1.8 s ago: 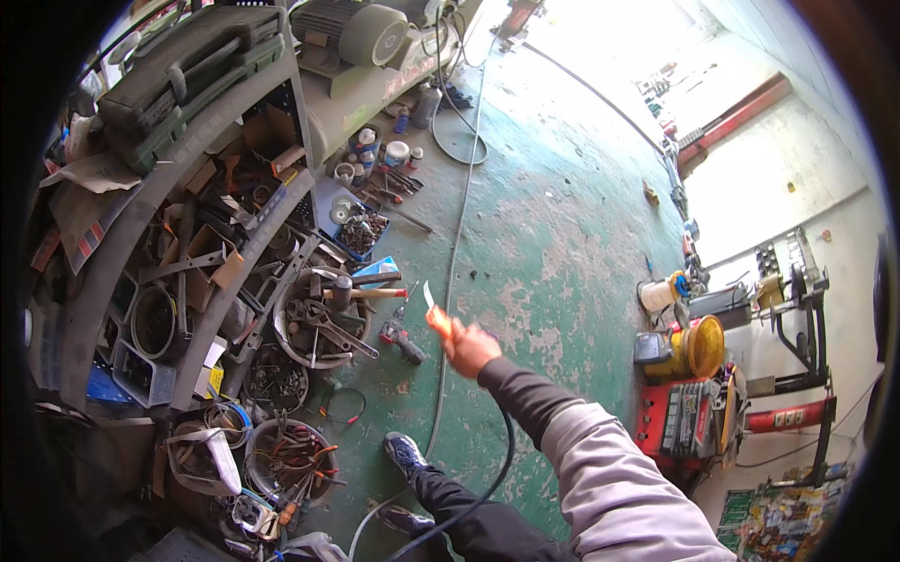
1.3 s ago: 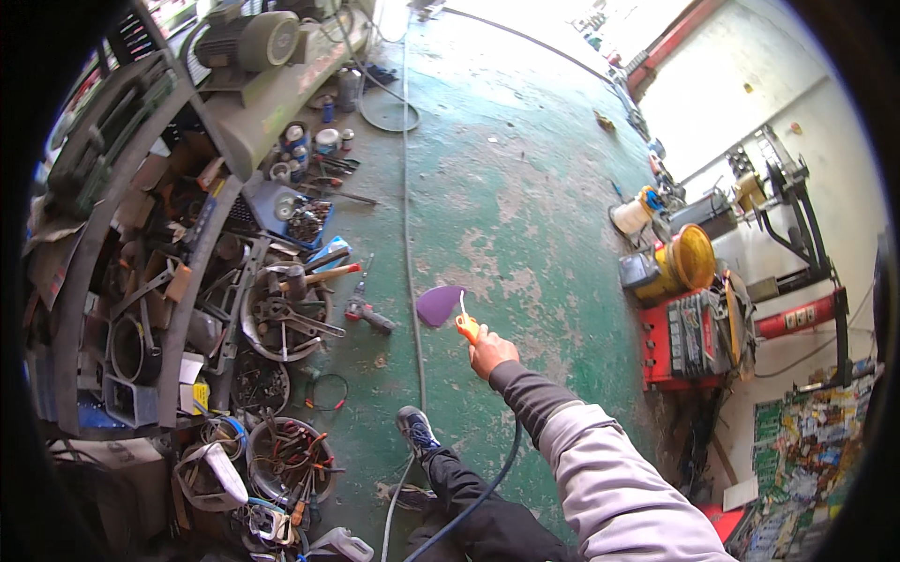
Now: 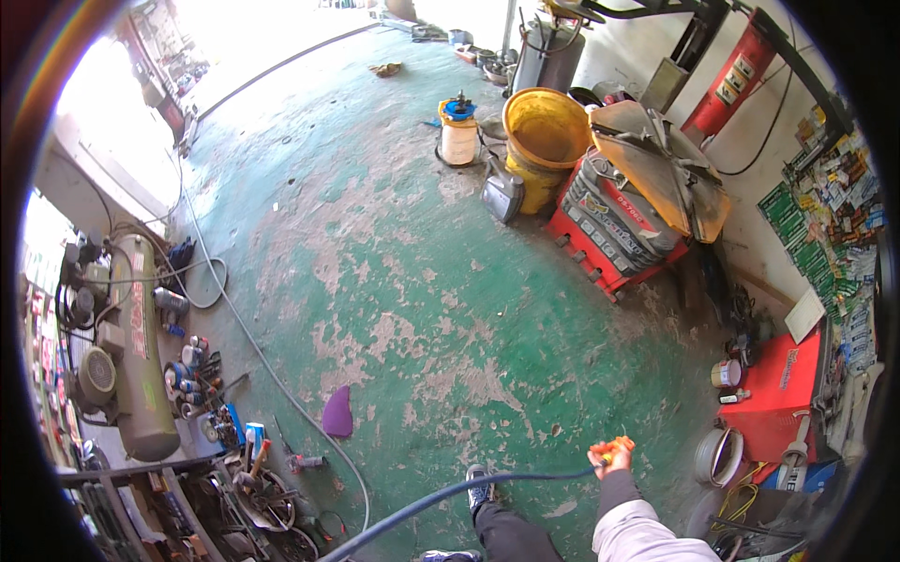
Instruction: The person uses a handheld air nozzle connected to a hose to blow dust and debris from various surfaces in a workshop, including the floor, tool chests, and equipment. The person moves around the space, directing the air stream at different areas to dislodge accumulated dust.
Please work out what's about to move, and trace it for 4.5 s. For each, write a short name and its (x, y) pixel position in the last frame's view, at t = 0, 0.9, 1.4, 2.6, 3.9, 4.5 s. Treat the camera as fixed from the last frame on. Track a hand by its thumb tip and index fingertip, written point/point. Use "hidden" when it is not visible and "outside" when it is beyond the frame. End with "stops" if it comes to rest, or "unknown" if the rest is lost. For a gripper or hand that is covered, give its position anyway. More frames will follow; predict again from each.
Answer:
orange air blow gun: (610, 450) (512, 297) (485, 233) (517, 71) (478, 30) (418, 68)
blue air hose: (450, 490) (297, 199) (341, 66) (385, 11) (393, 31) (322, 83)
left hand: outside (144, 218)/(145, 242) (238, 43)/(231, 64) (311, 3)/(309, 7) (331, 20)/(329, 25) (256, 84)/(254, 95)
right hand: (622, 435)/(613, 439) (518, 289)/(501, 301) (490, 225)/(479, 230) (511, 71)/(505, 75) (473, 31)/(472, 33) (412, 70)/(411, 70)

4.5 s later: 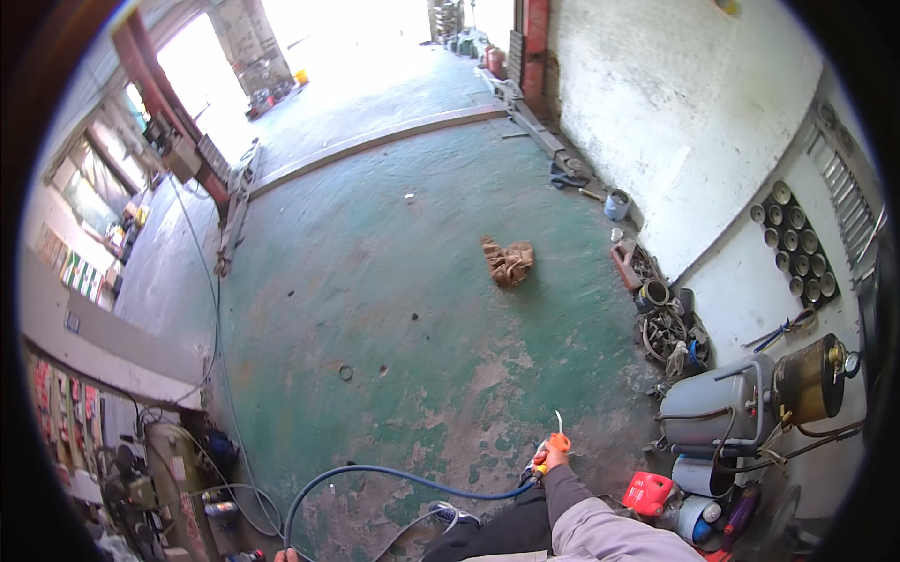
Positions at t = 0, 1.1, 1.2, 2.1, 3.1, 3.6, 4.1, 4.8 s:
orange air blow gun: (557, 444) (324, 535) outside (294, 475) outside (317, 548) outside outside
blue air hose: (394, 473) outside outside outside outside outside outside outside
left hand: (291, 551)/(292, 553) outside outside outside unknown
right hand: (546, 441)/(545, 446) (336, 548)/(331, 522) outside/(329, 560) (298, 488)/(303, 475) outside (312, 561)/(317, 554) outside outside

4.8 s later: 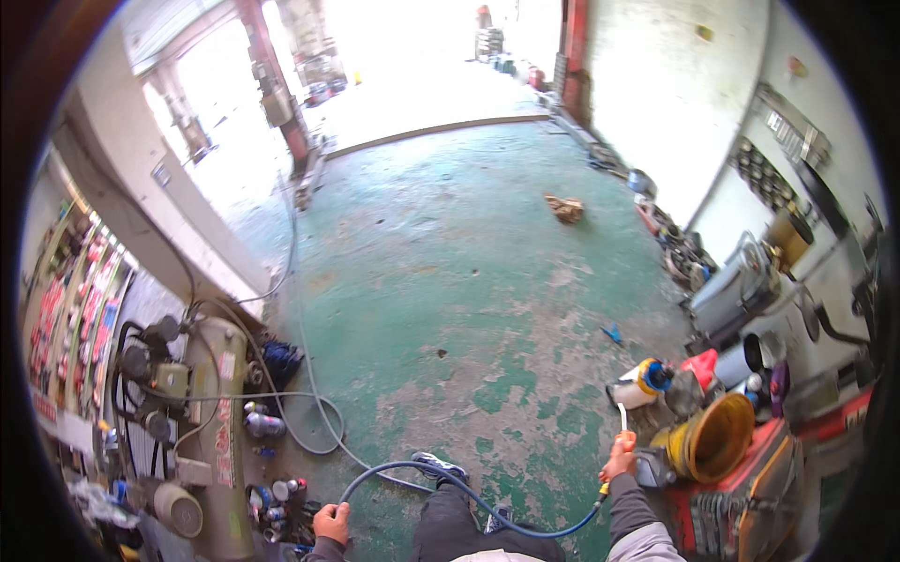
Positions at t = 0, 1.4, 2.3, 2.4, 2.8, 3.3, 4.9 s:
orange air blow gun: (624, 443) (279, 292) (285, 190) (291, 185) (322, 158) (315, 207) (470, 226)
blue air hose: (457, 482) (313, 340) (284, 250) (288, 246) (304, 226) (302, 241) (442, 97)
left hand: (345, 505)/(344, 514) (269, 380)/(277, 391) (251, 280)/(256, 282) (256, 274)/(261, 275) (262, 253)/(267, 254) (263, 251)/(263, 257) (391, 87)/(393, 91)
right hand: (618, 438)/(610, 453) (285, 289)/(290, 287) (286, 191)/(292, 191) (292, 186)/(297, 186) (323, 160)/(327, 161) (319, 205)/(324, 205) (484, 224)/(479, 223)

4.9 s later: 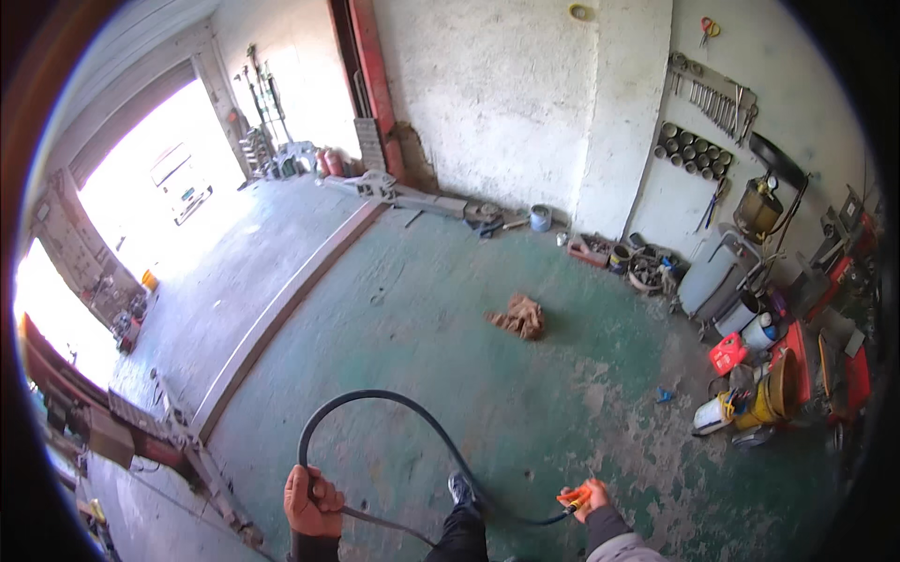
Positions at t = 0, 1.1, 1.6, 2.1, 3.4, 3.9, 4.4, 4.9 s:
orange air blow gun: (577, 496) (575, 297) (535, 229) (519, 173) (463, 159) (459, 158) (468, 165) (468, 171)
blue air hose: (419, 409) (474, 207) (448, 158) (435, 158) stops
left hand: (298, 467)/(315, 475) (394, 229)/(394, 223) (397, 158)/(402, 165) (379, 157)/(384, 162) (396, 140)/(399, 143) stops
right hand: (588, 481)/(579, 483) (569, 297)/(567, 303) (533, 229)/(534, 234) (514, 178)/(516, 182) (464, 160)/(466, 165) (458, 161)/(461, 165) (462, 169)/(464, 173) (468, 171)/(471, 175)

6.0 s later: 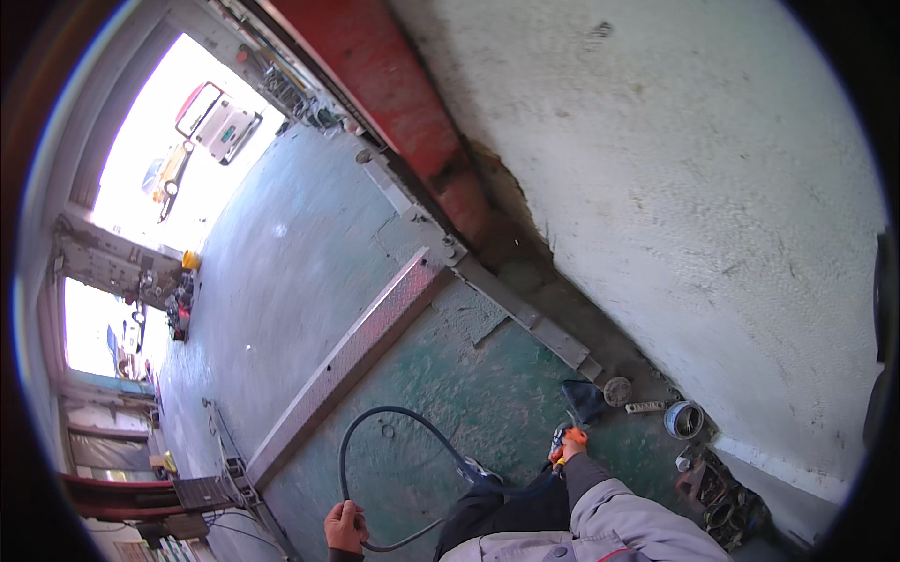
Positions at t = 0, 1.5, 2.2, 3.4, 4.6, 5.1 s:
orange air blow gun: (572, 438) (351, 469) (381, 476) (376, 414) (364, 443) (385, 321)
blue air hose: (415, 416) (427, 520) (429, 554) (394, 520) (406, 547) (353, 445)
left hand: (348, 501)/(358, 512) outside outside outside outside (300, 513)/(310, 521)
right hand: (561, 437)/(559, 444) (361, 472)/(363, 459) (388, 484)/(389, 472) (381, 428)/(387, 413) (372, 452)/(375, 434) (389, 333)/(396, 326)

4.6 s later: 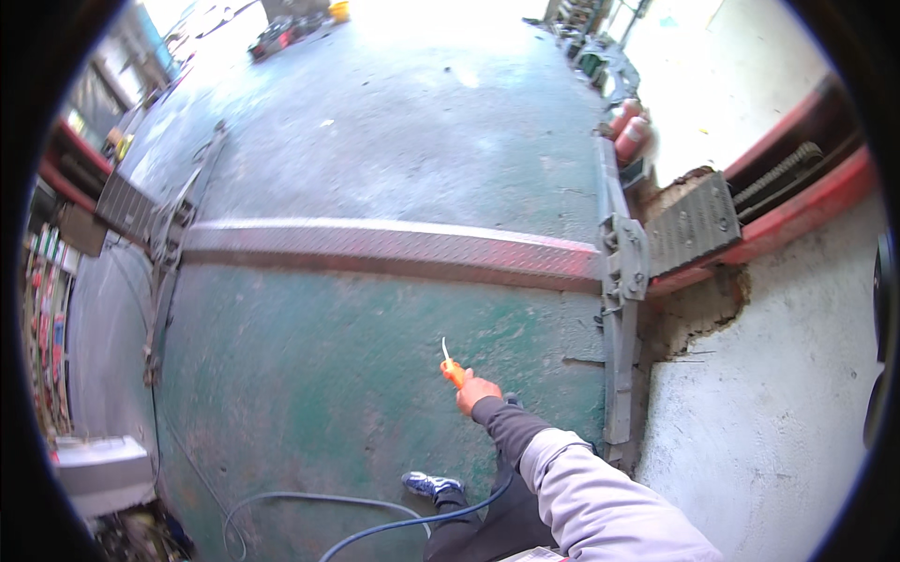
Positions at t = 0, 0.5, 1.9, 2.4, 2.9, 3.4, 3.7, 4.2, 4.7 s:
orange air blow gun: (454, 372) (588, 290) (677, 178) (677, 208) (669, 226) (675, 221) (670, 201) (677, 203) (676, 174)
blue air hose: (415, 521) (514, 393) (605, 178) (595, 208) (581, 220) (571, 199) (578, 200) (587, 180) (594, 173)
left hand: outside (386, 449)/(384, 466) (531, 142)/(528, 156) (503, 178)/(506, 192) (486, 204)/(487, 221) (472, 194)/(473, 210) (497, 179)/(491, 202) (525, 159)/(521, 175) (526, 152)/(526, 169)
right hand: (461, 392)/(474, 373) (587, 306)/(590, 304) (673, 175)/(671, 190) (668, 208)/(670, 218) (662, 224)/(659, 236) (665, 216)/(660, 224) (665, 200)/(660, 210) (665, 197)/(660, 207) (671, 170)/(667, 180)

